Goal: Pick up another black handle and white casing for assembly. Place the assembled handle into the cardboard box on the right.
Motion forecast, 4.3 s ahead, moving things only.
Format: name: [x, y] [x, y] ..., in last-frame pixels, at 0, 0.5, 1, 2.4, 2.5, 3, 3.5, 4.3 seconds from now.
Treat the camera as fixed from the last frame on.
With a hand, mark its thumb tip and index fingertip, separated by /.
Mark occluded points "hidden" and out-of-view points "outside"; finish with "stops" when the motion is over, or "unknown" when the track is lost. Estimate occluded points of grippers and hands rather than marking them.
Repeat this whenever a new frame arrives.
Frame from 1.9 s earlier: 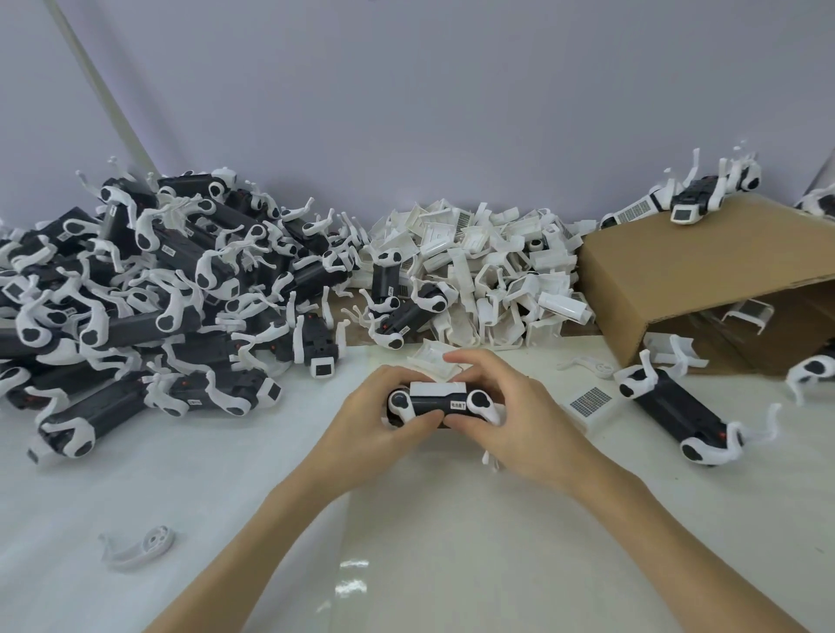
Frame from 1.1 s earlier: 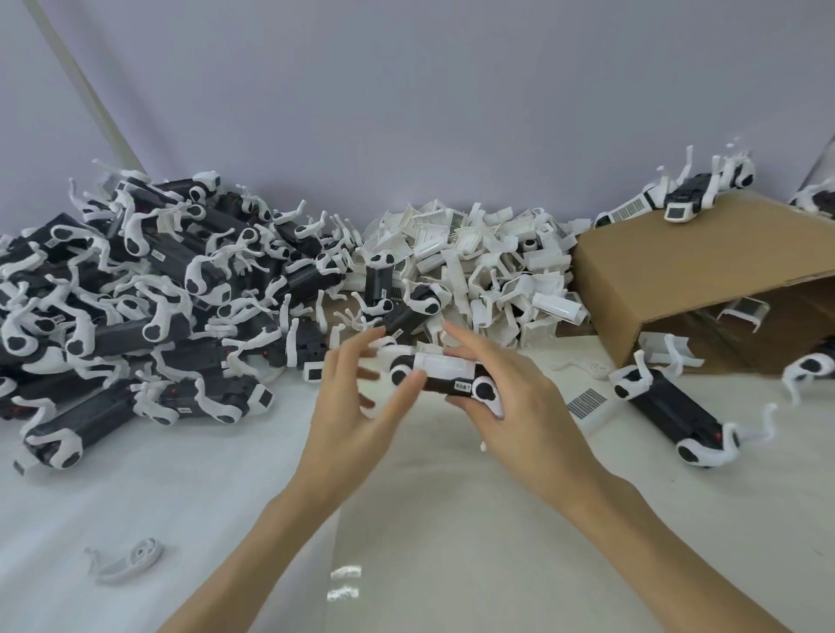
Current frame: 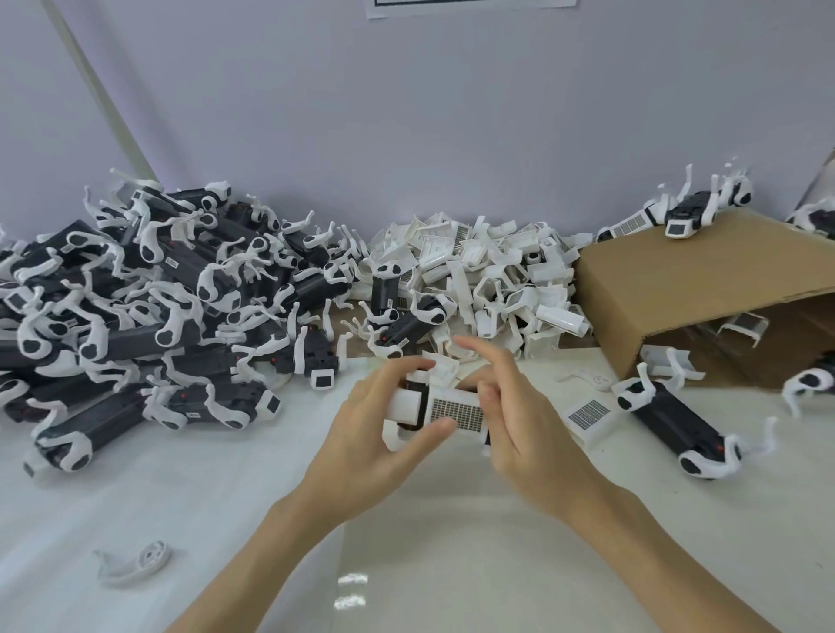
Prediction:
black handle with white legs and casing: [444, 410] [432, 400] [453, 392] hidden hidden hidden hidden hidden
black handle with white legs: [410, 326] [410, 326] [410, 326] [410, 326] [410, 326] [414, 339] [445, 403] [459, 384]
left hand: [451, 418]/[435, 366] [446, 401]/[412, 381] [421, 376]/[427, 383] [414, 394]/[409, 364] [412, 379]/[402, 347] [399, 372]/[416, 360] [413, 358]/[432, 360] [424, 354]/[440, 361]
right hand: [481, 382]/[459, 339] [442, 429]/[439, 363] [460, 418]/[443, 375] [531, 342]/[496, 344] [524, 351]/[491, 353] [515, 364]/[492, 362] [475, 374]/[457, 371] [480, 377]/[484, 331]

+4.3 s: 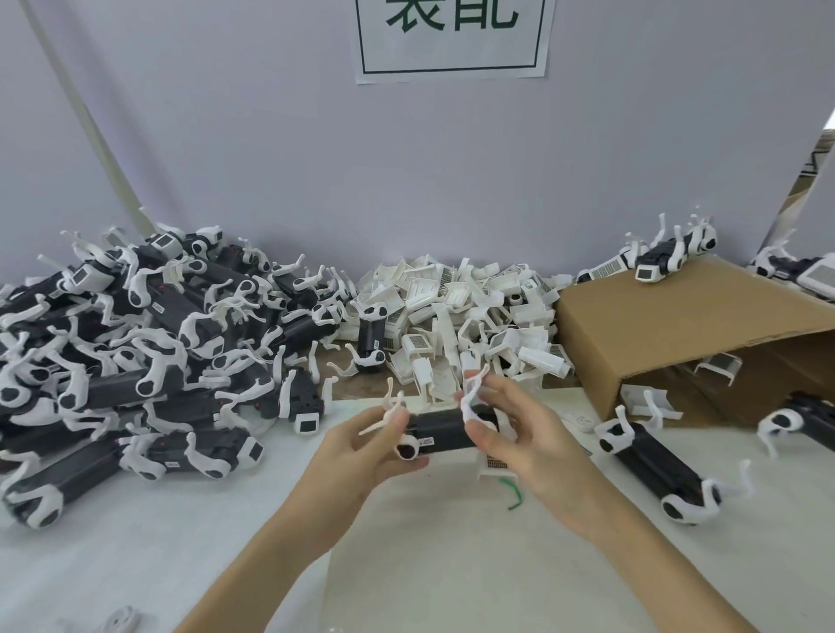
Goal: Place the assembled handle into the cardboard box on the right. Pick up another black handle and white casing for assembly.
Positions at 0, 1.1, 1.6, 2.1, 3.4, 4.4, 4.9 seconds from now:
black handle with white legs: [441, 431] [432, 414] [437, 413] [460, 414] [431, 433] [433, 435] [403, 412]
left hand: [406, 401]/[424, 406] [394, 395]/[412, 402] [419, 424]/[442, 427] [403, 469]/[423, 401] [473, 454]/[426, 406] [428, 481]/[412, 412] [406, 446]/[375, 395]
right hand: [462, 423]/[466, 376] [480, 385]/[458, 396] [451, 416]/[442, 418] [439, 429]/[466, 387] [432, 467]/[422, 406] [435, 466]/[444, 392] [515, 409]/[487, 389]

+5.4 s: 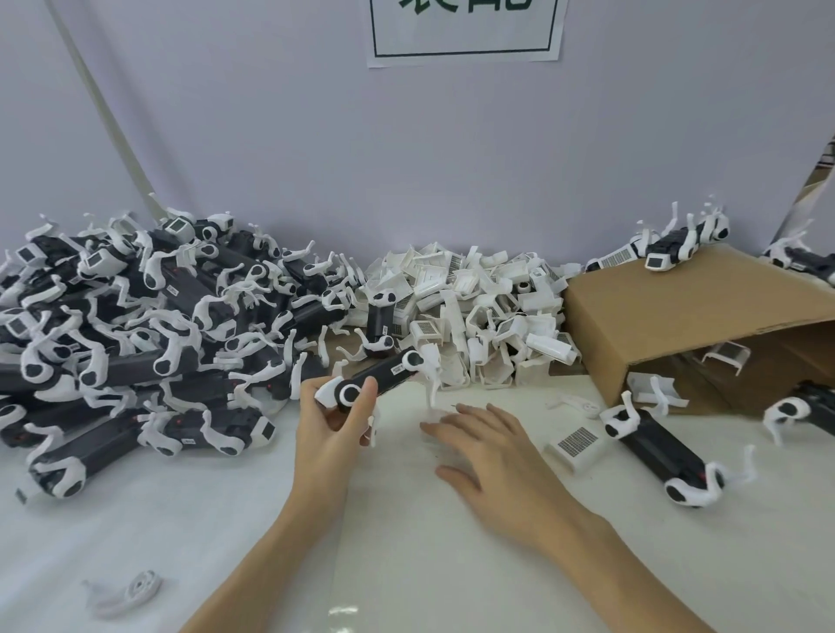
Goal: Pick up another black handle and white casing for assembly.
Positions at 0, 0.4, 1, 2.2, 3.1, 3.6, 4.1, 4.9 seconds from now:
black handle with white legs: [377, 377] [377, 378] [378, 377] [429, 428] [444, 445] [439, 413] [436, 421] [437, 427]
white casing with grid panel: [445, 430] [445, 432] [476, 400] [436, 412] [457, 442] [443, 424] [439, 430] [442, 420]
left hand: [370, 383]/[350, 390] [376, 383]/[353, 388] [370, 381]/[350, 385] [418, 424]/[402, 382] [448, 454]/[444, 390] [430, 421]/[422, 382] [426, 418]/[419, 392] [429, 394]/[419, 410]
right hand: [437, 463]/[418, 421] [466, 450]/[454, 417] [499, 388]/[483, 383] [432, 454]/[429, 391] [465, 413]/[445, 435] [437, 435]/[446, 391] [435, 436]/[449, 374] [434, 439]/[432, 400]

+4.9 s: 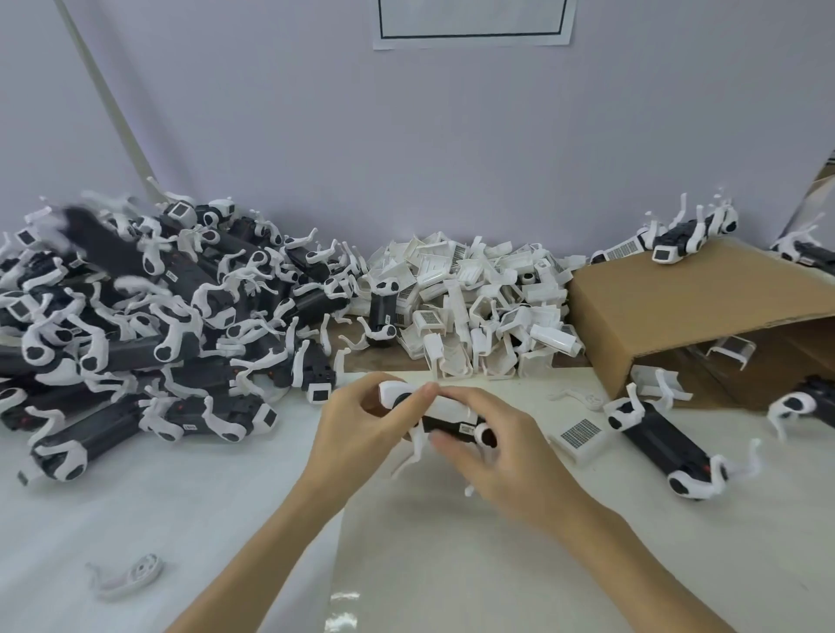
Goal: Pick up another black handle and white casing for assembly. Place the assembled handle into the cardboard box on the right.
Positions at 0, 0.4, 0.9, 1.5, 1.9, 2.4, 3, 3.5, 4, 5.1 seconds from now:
black handle with white legs: [441, 416] [451, 405] [437, 405] [587, 252] hidden hidden hidden hidden hidden hidden
black handle with white legs: [382, 311] [382, 311] [382, 311] [382, 311] [382, 311] [416, 362] [465, 428] [442, 382] [426, 397] [440, 385]
left hand: [433, 383]/[423, 398] [467, 409]/[455, 382] [423, 378]/[420, 383] [369, 362]/[394, 367] [407, 364]/[399, 347] [426, 379]/[421, 345] [453, 461]/[465, 415] [389, 398]/[389, 344] [415, 406]/[398, 355] [390, 383]/[407, 378]
right hand: [438, 428]/[435, 389] [449, 432]/[437, 394] [441, 432]/[449, 398] [609, 296]/[554, 290] [559, 335]/[515, 329] [522, 365]/[489, 366] [491, 383]/[466, 391] [480, 393]/[463, 375] [458, 409]/[456, 368] [464, 388]/[471, 346]

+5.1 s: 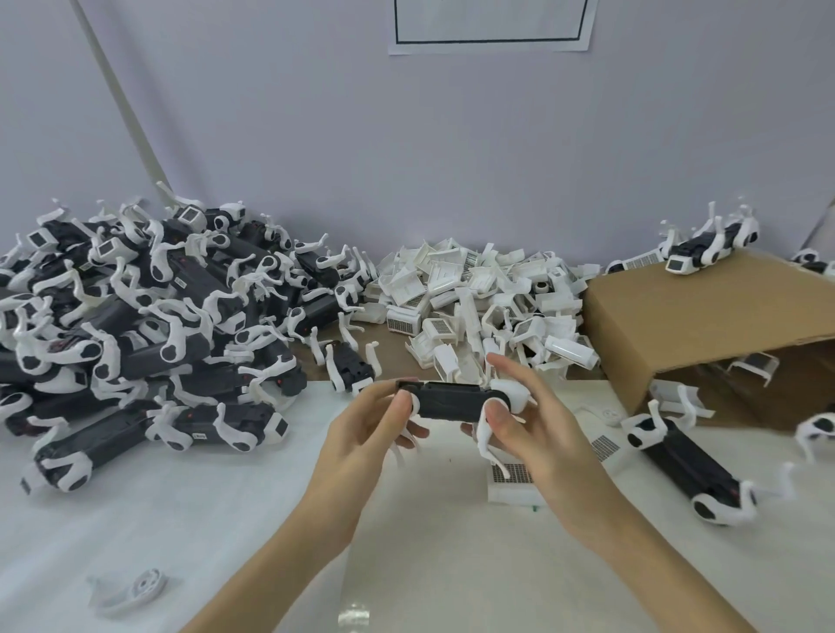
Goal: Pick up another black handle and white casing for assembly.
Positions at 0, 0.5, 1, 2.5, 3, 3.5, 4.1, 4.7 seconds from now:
black handle with white legs: [457, 401] [479, 417] [463, 421] [441, 403] [447, 431] [446, 416] [424, 424] [398, 427]
left hand: [404, 396]/[420, 390] [450, 456]/[436, 378] [429, 442]/[445, 398] [444, 438]/[443, 429] [459, 435]/[444, 396] [408, 388]/[432, 376] [418, 465]/[401, 387] [383, 396]/[373, 403]
right hand: [480, 403]/[486, 359] [526, 410]/[500, 362] [492, 426]/[497, 356] [460, 437]/[453, 400] [466, 449]/[442, 401] [458, 438]/[460, 394] [454, 458]/[457, 385] [476, 395]/[448, 371]

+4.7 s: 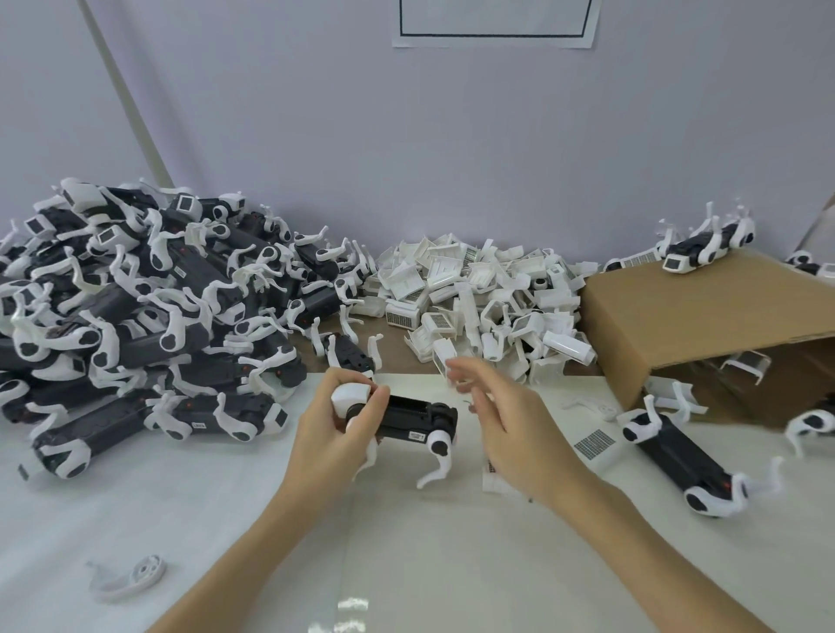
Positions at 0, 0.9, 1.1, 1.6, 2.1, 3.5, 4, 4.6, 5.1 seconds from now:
black handle with white legs: [399, 418] [398, 415] [401, 419] [423, 436] [423, 444] [427, 420] [433, 432] [419, 409] [429, 401]
white casing with grid panel: [445, 355] [439, 348] [458, 342] [450, 386] [442, 425] [437, 436] [442, 442] [422, 403] [437, 391]
left hand: [384, 387]/[374, 395] [378, 386]/[372, 395] [382, 391]/[375, 394] [393, 415]/[390, 401] [395, 416]/[394, 403] [429, 431]/[417, 394] [433, 426]/[420, 403] [391, 374]/[397, 397] [415, 398]/[404, 385]
right hand: [476, 388]/[448, 363] [432, 364]/[438, 325] [467, 337]/[452, 321] [477, 396]/[448, 370] [441, 440]/[434, 405] [449, 435]/[446, 412] [428, 471]/[437, 428] [433, 455]/[451, 384] [460, 414]/[454, 376]

